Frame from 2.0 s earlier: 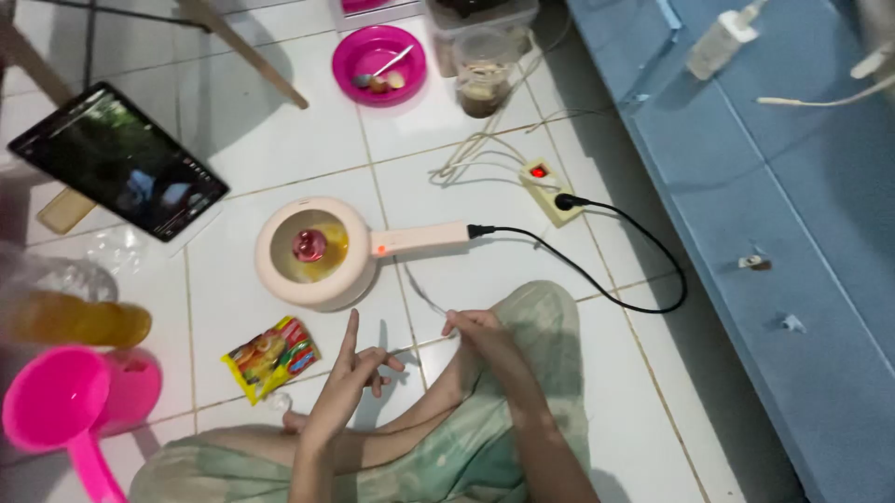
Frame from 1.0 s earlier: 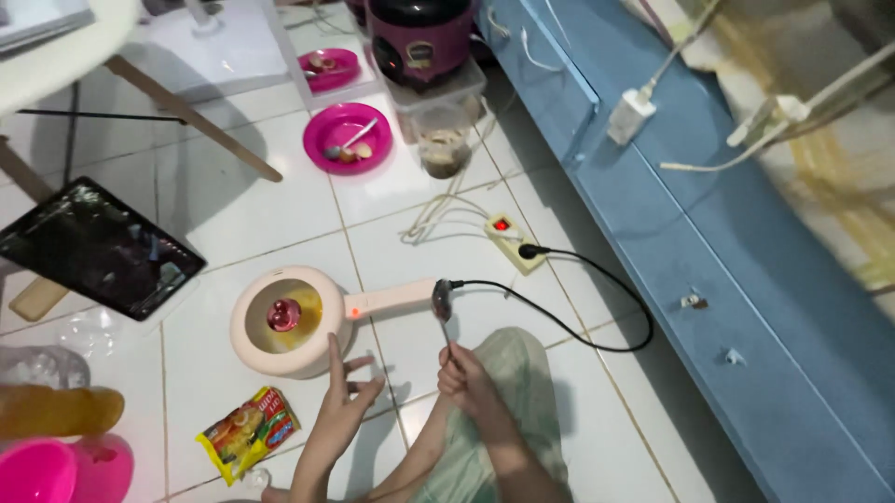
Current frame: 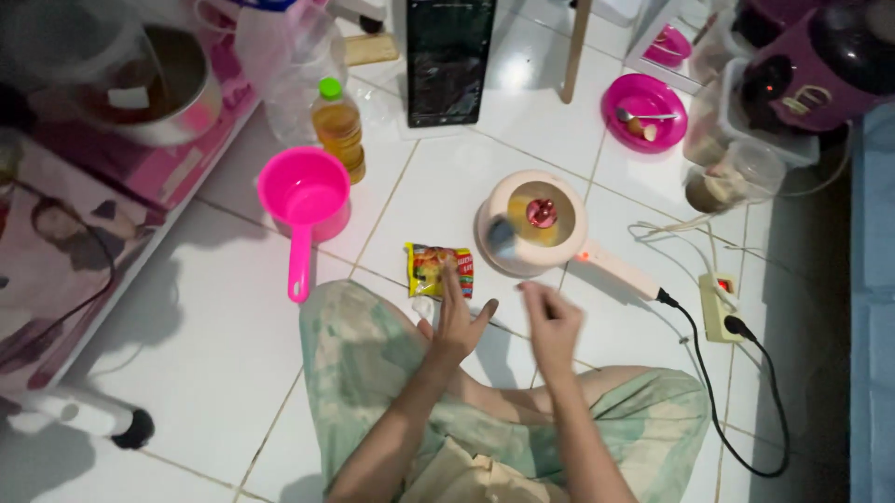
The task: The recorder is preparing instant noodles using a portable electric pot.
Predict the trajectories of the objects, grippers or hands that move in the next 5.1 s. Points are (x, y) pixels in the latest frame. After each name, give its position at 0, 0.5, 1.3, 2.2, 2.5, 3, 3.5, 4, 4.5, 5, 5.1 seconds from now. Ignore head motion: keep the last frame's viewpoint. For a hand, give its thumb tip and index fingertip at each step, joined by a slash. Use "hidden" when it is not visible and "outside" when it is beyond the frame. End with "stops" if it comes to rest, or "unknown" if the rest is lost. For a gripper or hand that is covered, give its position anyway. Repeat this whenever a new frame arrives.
metal spoon: (517, 265) (569, 301) (586, 310) (549, 305) (559, 311) (531, 319) (524, 318) (532, 324) (538, 326) (584, 311) (575, 305)
yellow instant noodle packet: (439, 271) (439, 271) (439, 271) (439, 271) (444, 258) (457, 268) (462, 279) (463, 282) (471, 285) (513, 303) (514, 307)
left hand: (494, 304)/(440, 265) (475, 301)/(458, 257) (475, 299)/(451, 255) (452, 249)/(428, 202) (446, 262)/(415, 220) (461, 273)/(428, 220) (459, 278)/(440, 259) (461, 282)/(442, 259) (465, 286)/(449, 257) (503, 314)/(510, 288) (512, 316)/(516, 290)
right hand: (529, 288)/(524, 289) (579, 318)/(576, 320) (594, 327)/(583, 335) (562, 321)/(554, 333) (570, 326)/(561, 338) (541, 330)/(535, 343) (532, 332)/(525, 347) (526, 338)/(520, 340) (526, 339)/(526, 339) (558, 318)/(559, 314) (547, 318)/(550, 309)

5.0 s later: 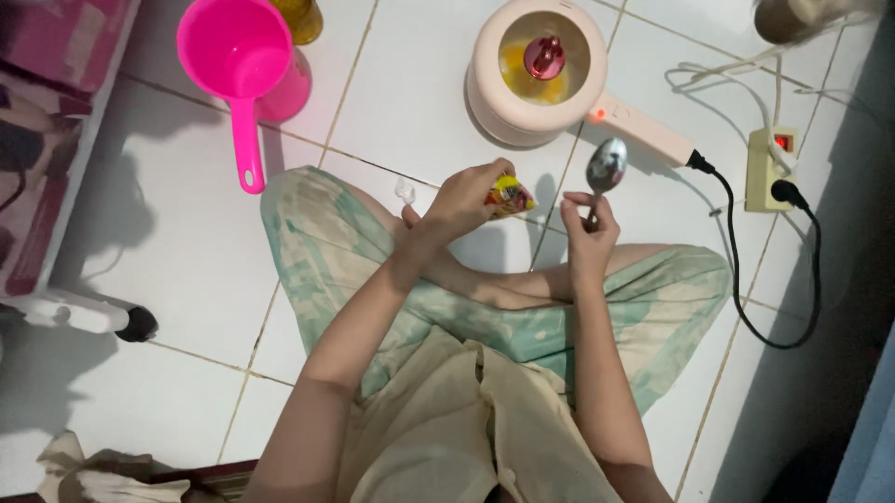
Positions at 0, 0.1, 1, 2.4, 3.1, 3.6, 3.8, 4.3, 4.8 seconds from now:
metal spoon: (597, 196) (588, 188) (530, 187) (524, 189) (490, 160) stops
yellow instant noodle packet: (508, 196) (509, 199) (490, 194) (490, 192) (485, 191) (479, 190) (481, 192) (487, 193) (495, 188)
left hand: (500, 204)/(508, 173) (511, 205)/(516, 175) (488, 197)/(491, 196) (484, 191)/(484, 188) (483, 192)/(485, 188) (483, 194)/(485, 188) (483, 196)/(486, 189) (485, 198)/(477, 171) (493, 211)/(492, 199)
right hand: (565, 204)/(568, 199) (552, 206)/(556, 195) (518, 224)/(515, 217) (535, 208)/(538, 202) (499, 215)/(497, 202) (499, 217)/(496, 207) (498, 208)/(501, 201) (504, 203)/(505, 206) (504, 203)/(504, 203)

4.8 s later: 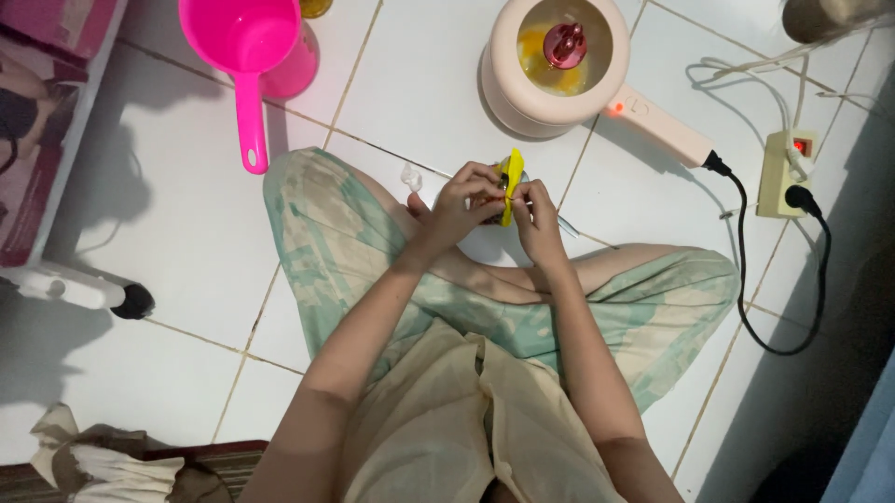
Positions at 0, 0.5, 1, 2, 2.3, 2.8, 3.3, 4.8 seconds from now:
yellow instant noodle packet: (509, 187) (503, 186) (501, 183) (503, 191) (503, 191) (501, 193) (493, 192) (486, 216)
left hand: (503, 207)/(503, 195) (495, 197)/(492, 193) (492, 195)/(489, 193) (502, 204)/(500, 191) (500, 200)/(497, 194) (497, 199)/(493, 194) (488, 167)/(490, 139) (496, 170)/(502, 192)
right hand: (515, 198)/(515, 198) (508, 197)/(509, 197) (498, 208)/(500, 187) (513, 192)/(511, 195) (509, 194)/(508, 194) (504, 196)/(506, 197) (502, 192)/(504, 191) (500, 199)/(496, 205)

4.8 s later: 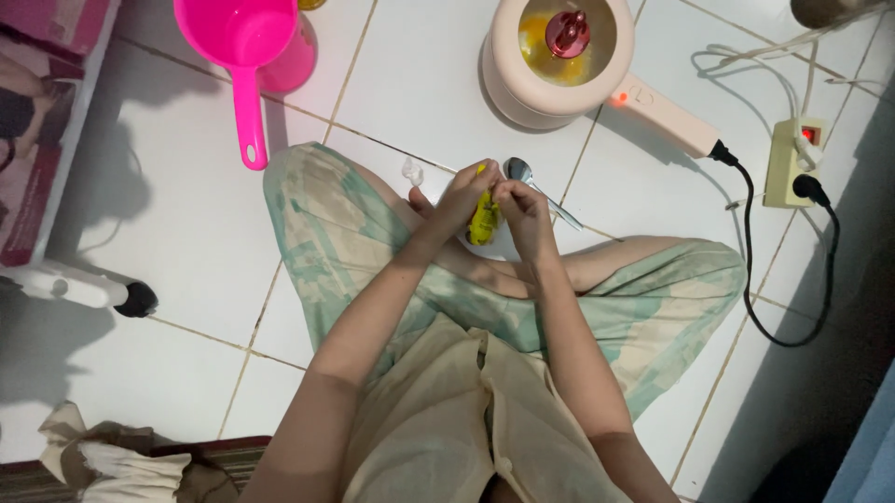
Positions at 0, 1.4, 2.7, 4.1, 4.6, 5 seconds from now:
yellow instant noodle packet: (484, 210) (483, 194) (501, 200) (511, 187) stops
left hand: (493, 163)/(499, 185) (490, 175)/(472, 144) (493, 203)/(493, 198) (503, 202)/(501, 199) stops
right hand: (497, 192)/(494, 198) (518, 192)/(510, 194) (500, 210)/(505, 199) (514, 192)/(517, 191) (514, 199)/(513, 193) (526, 186)/(525, 187)

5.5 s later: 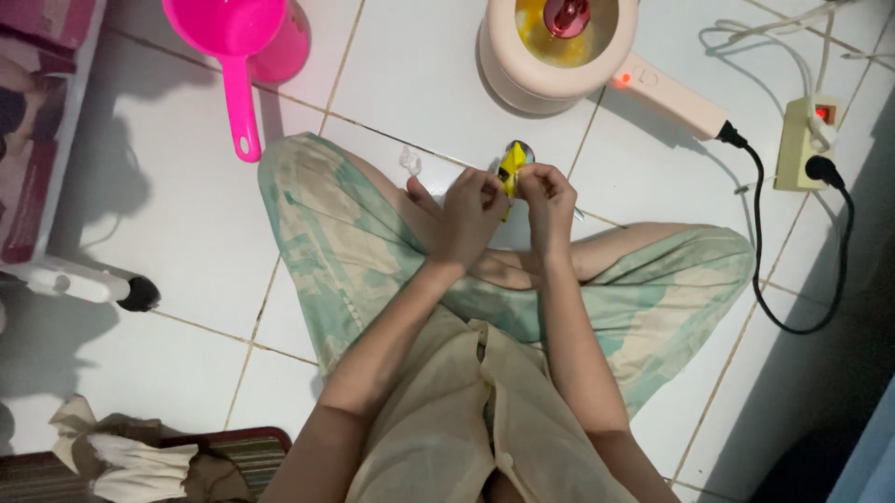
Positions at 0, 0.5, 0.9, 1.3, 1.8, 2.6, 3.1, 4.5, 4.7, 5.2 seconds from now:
yellow instant noodle packet: (512, 175) (501, 182) (501, 186) (503, 186) (510, 188) (491, 188) (489, 182) (476, 164) stops
left hand: (503, 191)/(498, 187) (496, 178)/(490, 180) (499, 181)/(493, 181) (500, 177)/(493, 182) (499, 178)/(490, 183) (490, 161)/(475, 169) (481, 145)/(470, 155) (467, 115)/(460, 116) stops
right hand: (526, 171)/(520, 171) (507, 181)/(508, 172) (507, 185)/(504, 171) (512, 182)/(508, 170) (542, 172)/(537, 172) (512, 168)/(515, 170) (522, 164)/(524, 166) (521, 199)/(525, 199) (523, 204)/(524, 206) (530, 220)/(531, 223)

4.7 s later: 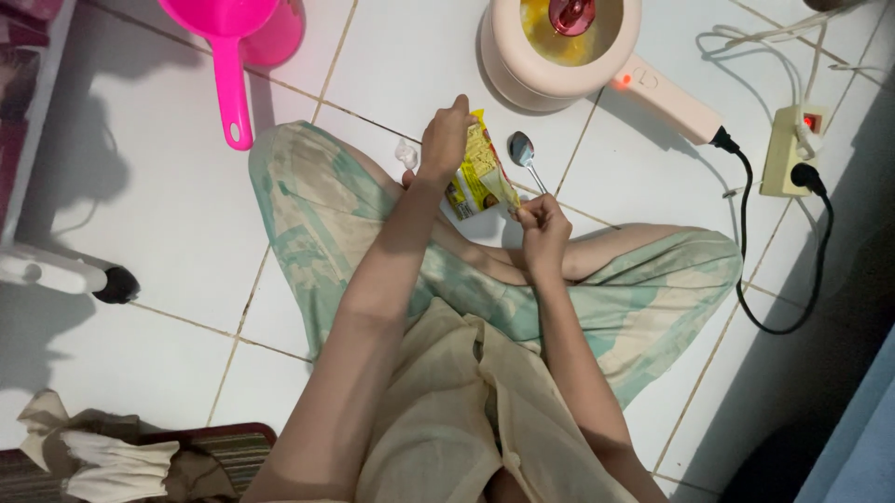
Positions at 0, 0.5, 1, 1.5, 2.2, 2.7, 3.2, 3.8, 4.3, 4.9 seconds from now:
left hand: (466, 117)/(462, 116) (466, 111)/(462, 118) (467, 114)/(463, 115) (464, 104)/(460, 117) (471, 114)/(458, 116) (474, 114)/(464, 119) (468, 141)/(446, 116) (469, 166)/(454, 139) (478, 159)/(465, 121) (487, 139)/(477, 123)
right hand: (521, 209)/(523, 211) (528, 225)/(529, 228) (540, 247)/(541, 251) (559, 266)/(559, 269) (564, 251)/(575, 236) (541, 196)/(540, 181) (486, 190)/(493, 176) (499, 178)/(497, 171) (499, 129)/(501, 124) (490, 137)/(487, 125)

